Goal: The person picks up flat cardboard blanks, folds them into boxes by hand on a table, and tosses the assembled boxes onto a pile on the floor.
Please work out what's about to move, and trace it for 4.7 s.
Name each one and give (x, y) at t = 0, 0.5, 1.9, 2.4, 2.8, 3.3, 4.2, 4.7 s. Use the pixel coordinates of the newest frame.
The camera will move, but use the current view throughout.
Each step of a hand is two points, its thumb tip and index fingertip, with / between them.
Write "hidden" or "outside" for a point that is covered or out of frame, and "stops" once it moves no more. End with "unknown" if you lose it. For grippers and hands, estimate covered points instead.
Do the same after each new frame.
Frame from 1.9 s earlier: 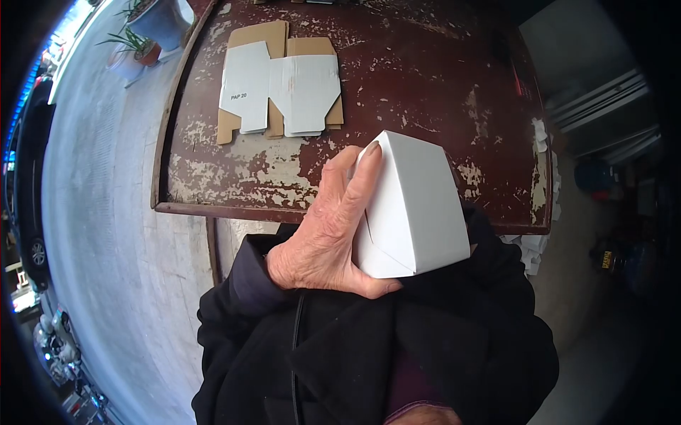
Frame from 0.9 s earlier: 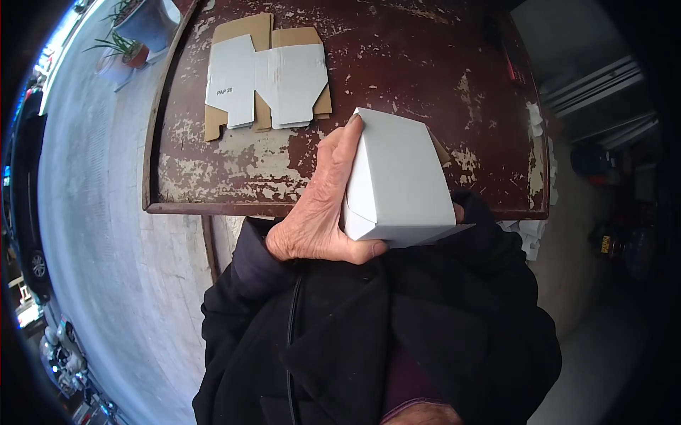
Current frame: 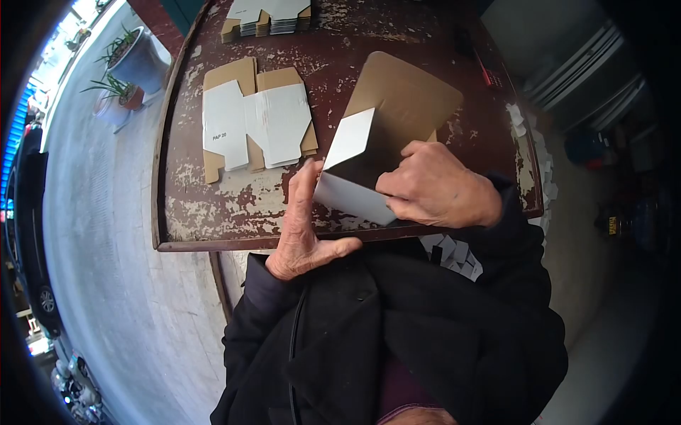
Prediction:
left hand: (365, 252)/(306, 157) (353, 190)/(348, 148) (346, 199)/(352, 140) (353, 227)/(360, 150) (347, 218)/(360, 154) (348, 210)/(361, 153) (332, 208)/(354, 162) (333, 197)/(353, 164)
right hand: (396, 198)/(401, 197) (414, 182)/(419, 171) (394, 215)/(398, 143) (384, 219)/(389, 151) (385, 212)/(385, 158) (389, 206)/(386, 159) (392, 209)/(378, 167) (383, 213)/(375, 167)

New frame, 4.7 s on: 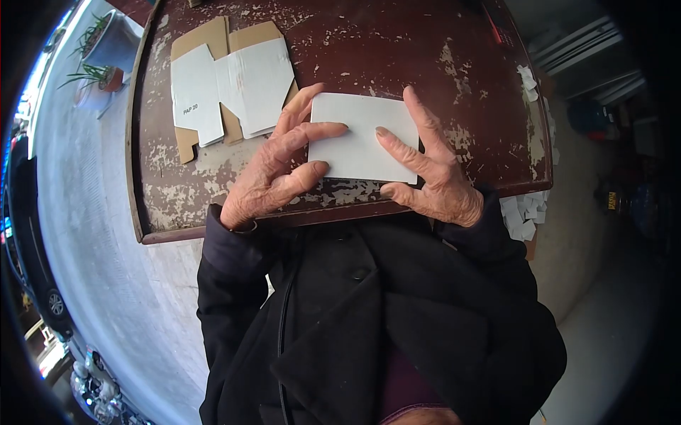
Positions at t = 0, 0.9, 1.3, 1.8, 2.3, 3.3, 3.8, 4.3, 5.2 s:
white cardboard box: (363, 137) (366, 138) (364, 135) (361, 139) (366, 142) (362, 139) (369, 116) (382, 109) (386, 107)
left hand: (322, 172)/(346, 131) (324, 177)/(329, 99) (333, 180)/(342, 110) (354, 194)/(356, 127) (354, 193)/(367, 147) (356, 189)/(353, 111) (356, 182)/(343, 103) (354, 173)/(347, 114) (388, 170)/(389, 94)
right hand: (384, 187)/(374, 134) (341, 172)/(329, 132) (383, 180)/(378, 141) (368, 184)/(360, 149) (380, 188)/(371, 149) (374, 182)/(352, 132) (378, 160)/(347, 134) (381, 161)/(370, 122) (398, 164)/(391, 138)

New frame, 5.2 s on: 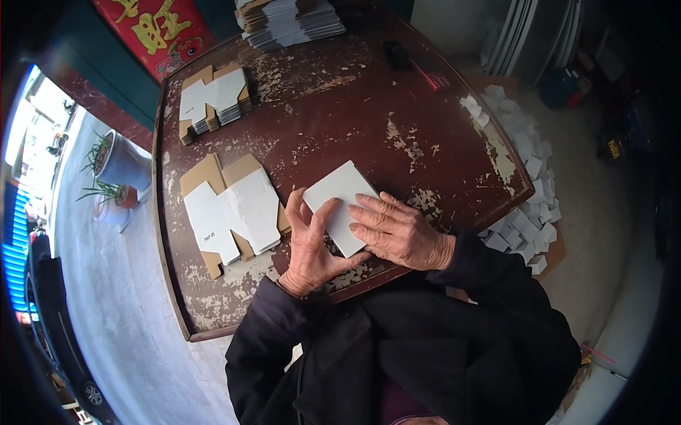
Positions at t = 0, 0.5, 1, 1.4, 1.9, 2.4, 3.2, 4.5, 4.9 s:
white cardboard box: (344, 207) (345, 210) (358, 208) (358, 207) (355, 203) (352, 208) (581, 147) hidden hidden
left hand: (364, 252)/(341, 198) (360, 256)/(338, 205) (349, 251)/(336, 216) (353, 248)/(337, 208) (357, 243)/(343, 191) (355, 244)/(333, 190) (351, 241)/(349, 214) (343, 234)/(342, 213) (199, 220)/(186, 208)
right hand: (367, 247)/(353, 230) (369, 248)/(353, 223) (371, 242)/(362, 220) (374, 238)/(363, 224) (375, 234)/(359, 220) (380, 233)/(349, 198) (534, 142)/(545, 118) (415, 202)/(411, 184) (312, 228)/(299, 202)

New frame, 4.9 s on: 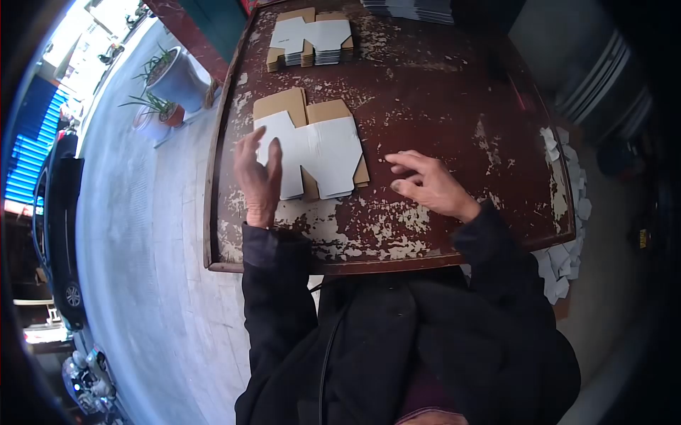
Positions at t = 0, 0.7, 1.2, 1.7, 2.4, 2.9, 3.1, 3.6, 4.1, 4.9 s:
white and brown cardboard box blank: (309, 147) (304, 148) (300, 146) (306, 136) (419, 156) (431, 164) (432, 164) (428, 165) stops
left hand: (275, 144)/(264, 128) (260, 161)/(255, 147) (254, 157)/(249, 145) (262, 151)/(251, 140) (412, 211)/(386, 153) (401, 206)/(412, 162) (398, 200)/(414, 160) (379, 190)/(400, 152) (378, 197)/(406, 158) (388, 198)/(412, 166)
right hand: (395, 190)/(386, 161) (350, 170)/(349, 145) (351, 164)/(349, 147) (362, 151)/(359, 134) (461, 202)/(466, 178) (461, 217)/(476, 190) (458, 217)/(474, 188) (450, 215)/(465, 180) (455, 211)/(460, 174) (455, 214)/(460, 185)

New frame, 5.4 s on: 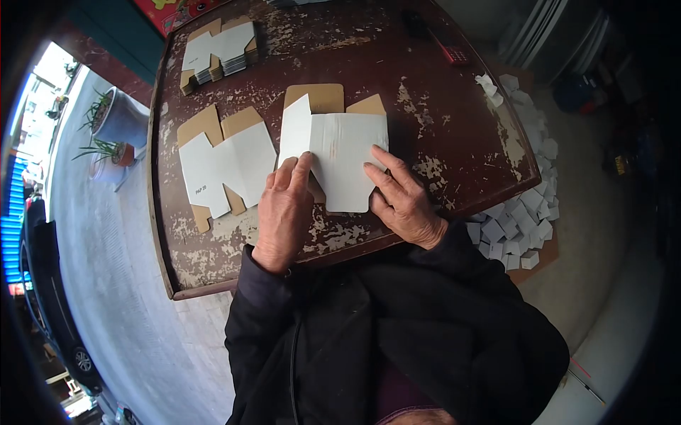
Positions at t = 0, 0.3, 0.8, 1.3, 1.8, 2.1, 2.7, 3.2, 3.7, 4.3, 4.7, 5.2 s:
white and brown cardboard box blank: (335, 149) (336, 146) (330, 144) (335, 154) (333, 169) (331, 172) (338, 190) (332, 203) (342, 212) (337, 213) (338, 212) (333, 205)
left hand: (295, 191)/(307, 155) (287, 190)/(301, 150) (274, 186)/(296, 146) (283, 195)/(294, 151) (297, 218)/(275, 166) (315, 240)/(283, 171) (315, 259)/(301, 192) (315, 275)/(307, 211) (320, 300)/(301, 210) (324, 299)/(298, 181) (338, 284)/(320, 203) (334, 264)/(317, 202)
right hand: (375, 193)/(366, 167) (376, 183)/(362, 157) (359, 192)/(351, 157) (346, 140)/(354, 132) (356, 195)/(382, 189) (360, 202)/(359, 172) (358, 244)/(410, 184) (369, 257)/(367, 167) (375, 277)/(346, 228) (372, 276)/(358, 236) (384, 257)/(367, 230) (377, 213)/(364, 210)

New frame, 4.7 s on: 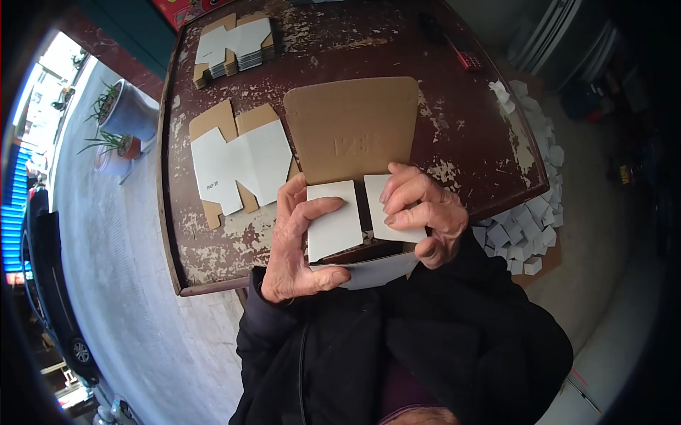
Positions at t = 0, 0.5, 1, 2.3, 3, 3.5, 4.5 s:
white and brown cardboard box blank: (362, 212) (356, 206) (363, 214) (347, 192) (353, 180) (357, 146) (354, 151)
left hand: (359, 285)/(342, 204) (354, 265)/(338, 202) (340, 249)/(321, 197) (338, 258)/(306, 190) (349, 221)/(343, 181) (323, 119)/(329, 125) (337, 183)/(325, 164)
right hand: (409, 259)/(390, 231) (402, 215)/(386, 211) (404, 208)/(398, 192) (382, 176)/(372, 131) (382, 146)/(370, 122) (387, 122)/(378, 114) (384, 130)/(379, 91)

